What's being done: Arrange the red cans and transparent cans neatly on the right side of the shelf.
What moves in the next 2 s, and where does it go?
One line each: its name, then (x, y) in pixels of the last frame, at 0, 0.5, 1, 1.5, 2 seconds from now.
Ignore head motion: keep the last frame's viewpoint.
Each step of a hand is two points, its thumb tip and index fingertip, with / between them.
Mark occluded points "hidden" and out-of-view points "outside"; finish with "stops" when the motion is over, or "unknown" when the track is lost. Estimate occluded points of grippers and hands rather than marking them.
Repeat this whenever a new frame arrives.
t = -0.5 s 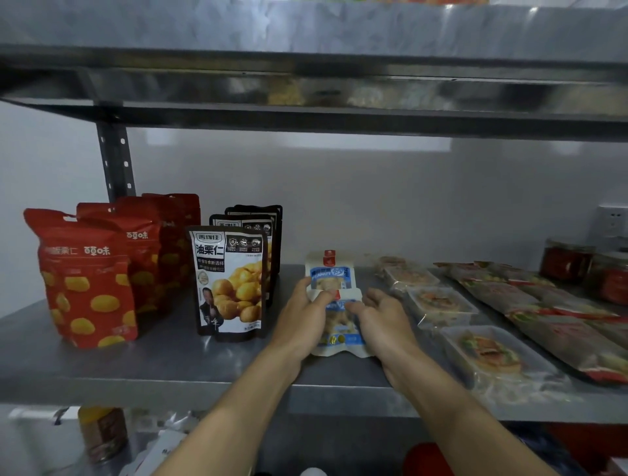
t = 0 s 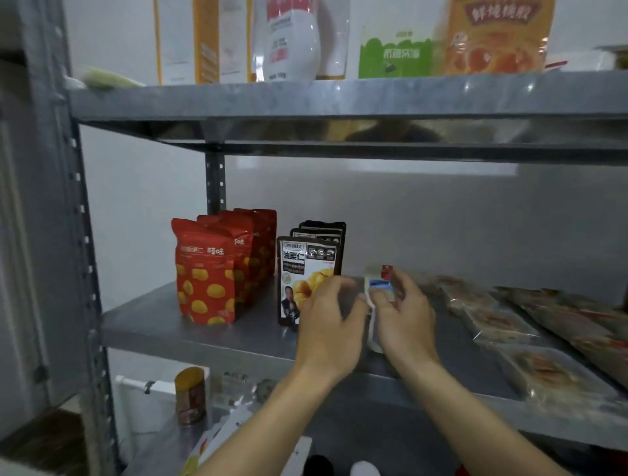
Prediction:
left hand: (362, 293)/(364, 286) (290, 311)/(282, 276) (299, 320)/(290, 279) (211, 293)/(200, 275) (200, 294)/(188, 269)
right hand: (372, 288)/(387, 267) (308, 301)/(340, 279) (308, 314)/(315, 293) (288, 310)/(310, 285) (198, 301)/(212, 279)

